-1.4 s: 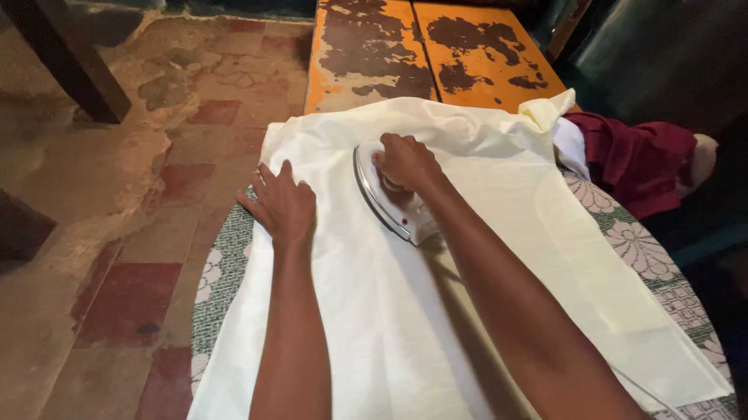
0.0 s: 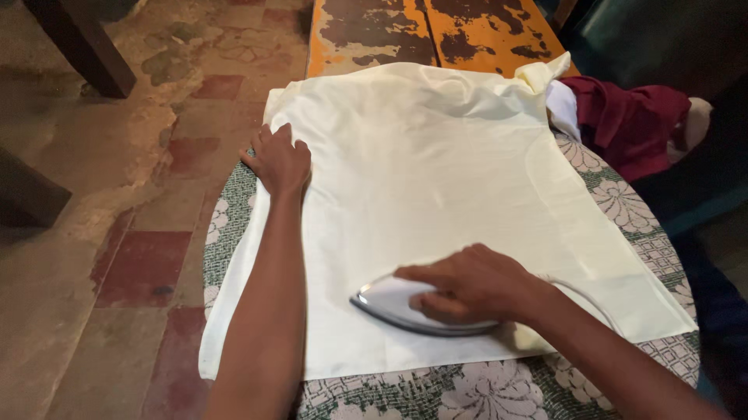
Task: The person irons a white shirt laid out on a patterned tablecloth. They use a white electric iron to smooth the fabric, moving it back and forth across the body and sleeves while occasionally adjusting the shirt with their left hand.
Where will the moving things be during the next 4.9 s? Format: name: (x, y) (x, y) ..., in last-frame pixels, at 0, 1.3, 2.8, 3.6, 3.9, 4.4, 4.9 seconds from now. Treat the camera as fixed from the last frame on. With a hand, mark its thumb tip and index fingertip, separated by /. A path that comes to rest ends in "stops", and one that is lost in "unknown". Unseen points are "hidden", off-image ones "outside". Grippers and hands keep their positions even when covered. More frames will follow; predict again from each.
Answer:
white electric iron: (423, 306) (414, 266) (332, 144) (327, 191) (330, 204) (329, 264) (362, 306)
white shirt: (432, 222) (441, 218) (442, 210) (431, 206) stops
left hand: (297, 144)/(288, 130) (277, 146)/(255, 145) (268, 146)/(268, 135) (283, 144)/(276, 153) (285, 141)/(277, 150) (286, 141)/(278, 148) (277, 141)/(258, 145)
right hand: (418, 304)/(396, 274) (394, 247)/(387, 223) (308, 119)/(310, 103) (307, 177)/(300, 160) (309, 193)/(298, 173) (314, 259)/(298, 234) (348, 308)/(331, 279)

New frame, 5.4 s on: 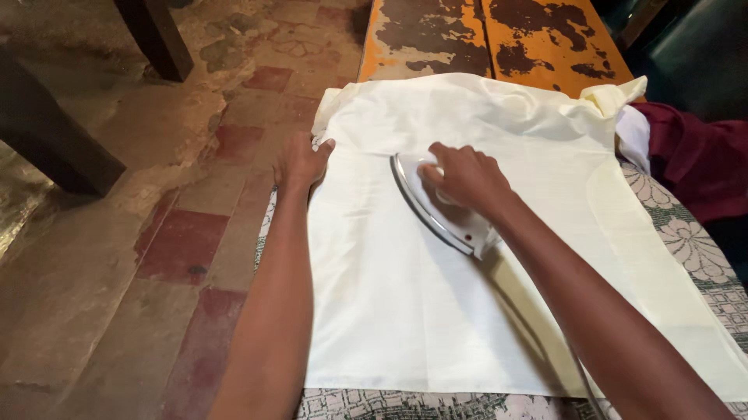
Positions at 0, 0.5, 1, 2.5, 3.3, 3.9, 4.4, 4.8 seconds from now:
white electric iron: (444, 207) (407, 235) (417, 165) (433, 159) (506, 177) (550, 184) (584, 193) (613, 187)
left hand: (331, 146)/(315, 144) (330, 145)/(312, 141) (328, 142)/(315, 143) (372, 161)/(369, 128) (386, 155)/(359, 129) (403, 169)/(394, 138) stops
right hand: (418, 170)/(430, 157) (388, 218)/(384, 194) (395, 136)/(403, 121) (415, 120)/(428, 113) (490, 138)/(506, 133) (537, 147)/(551, 142) (576, 155)/(590, 152) (603, 152)/(623, 149)

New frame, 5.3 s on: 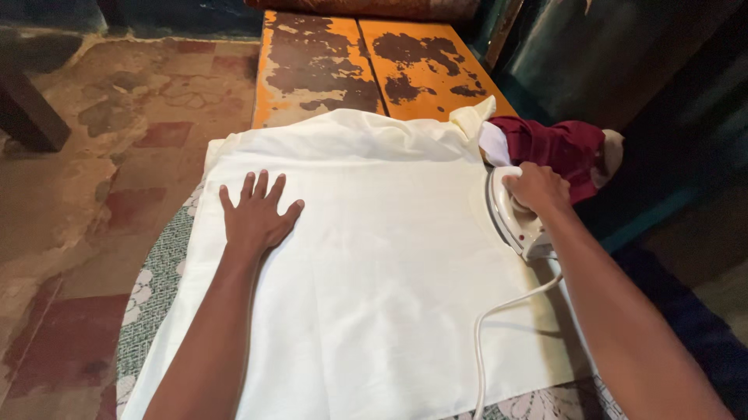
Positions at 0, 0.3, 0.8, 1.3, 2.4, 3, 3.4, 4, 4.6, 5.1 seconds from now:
white electric iron: (520, 212) (532, 233) (513, 259) (468, 192) (360, 230) (324, 209) (368, 284) (486, 274) (469, 262) (443, 238)
left hand: (300, 205)/(280, 176) (299, 205)/(280, 175) (301, 205)/(281, 173) (323, 209)/(311, 177) (275, 198)/(263, 172) (231, 196)/(221, 173) (228, 196)/(214, 172) (341, 244)/(334, 206) (338, 243)/(329, 206) (334, 239)/(330, 206)
right hand: (505, 177)/(520, 173) (518, 199)/(532, 190) (492, 234)/(497, 214) (452, 163)/(465, 154) (337, 216)/(338, 196) (294, 191)/(303, 171) (340, 255)/(352, 235) (477, 234)/(484, 223) (462, 227)/(460, 204) (434, 203)/(431, 183)

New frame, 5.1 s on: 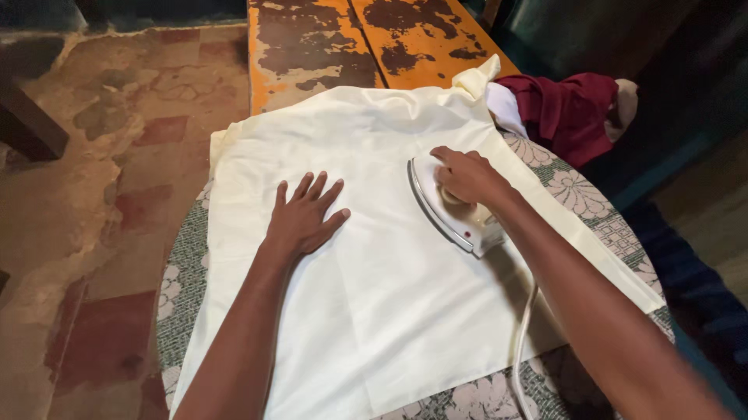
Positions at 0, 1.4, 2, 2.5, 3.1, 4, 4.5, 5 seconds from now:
white electric iron: (453, 205) (395, 189) (360, 195) (335, 223) (445, 282) (492, 182) (496, 172) (491, 164)
left hand: (346, 213)/(338, 182) (248, 182)/(237, 162) (250, 184)/(237, 164) (244, 183)/(234, 164) (284, 187)/(269, 159) (353, 217)/(348, 187) stops
right hand: (442, 170)/(438, 151) (378, 159)/(381, 150) (340, 166)/(340, 152) (317, 207)/(304, 187) (438, 259)/(438, 230) (487, 147)/(496, 146) (489, 139)/(494, 129) (484, 130)/(495, 126)

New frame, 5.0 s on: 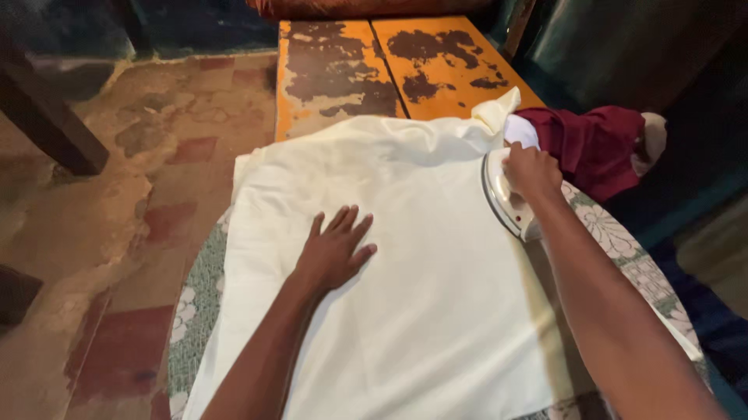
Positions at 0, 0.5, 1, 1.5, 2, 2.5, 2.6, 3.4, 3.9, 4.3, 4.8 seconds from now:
white electric iron: (513, 194) (507, 191) (508, 186) (509, 186) (509, 194) (546, 231) (547, 232) (570, 236) (625, 317) (575, 259) (580, 341)
left hand: (373, 248)/(368, 217) (371, 246)/(366, 216) (372, 247)/(367, 216) (373, 248)/(368, 218) (314, 218)/(300, 194) (312, 219)/(298, 192) (338, 229)/(330, 198) (410, 263)/(413, 229) (402, 269)/(404, 235) (411, 284)/(413, 248) (410, 284)/(415, 249)
right hand: (505, 160)/(517, 156) (494, 159)/(501, 152) (497, 155)/(505, 141) (501, 152)/(514, 150) (503, 158)/(515, 159) (541, 193)/(554, 190) (543, 195)/(555, 191) (562, 201)/(571, 191) (609, 274)/(615, 265) (560, 224)/(565, 212) (566, 322)/(556, 299)

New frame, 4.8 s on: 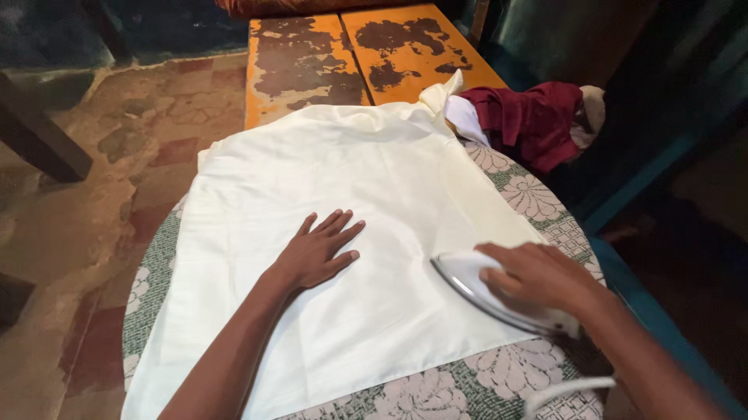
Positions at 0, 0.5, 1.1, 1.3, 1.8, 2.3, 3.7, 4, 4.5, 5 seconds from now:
white electric iron: (505, 294) (471, 268) (413, 260) (417, 250) (388, 198) (261, 213) (517, 194) (522, 187) (532, 186) (532, 186)
left hand: (356, 255)/(362, 223) (351, 250)/(359, 222) (302, 225)/(299, 200) (300, 223)/(299, 199) (203, 214)/(186, 203) (197, 210)/(181, 199) (191, 216)/(183, 214) (194, 213)/(181, 210) (184, 204)/(179, 204) (199, 205)/(183, 208)
right hand: (489, 277)/(488, 259) (451, 245)/(452, 222) (402, 246)/(397, 226) (402, 226)/(407, 206) (375, 172)/(382, 156) (241, 190)/(253, 184) (501, 168)/(511, 154) (508, 163)/(521, 150) (490, 167)/(490, 154) (454, 162)/(461, 135)

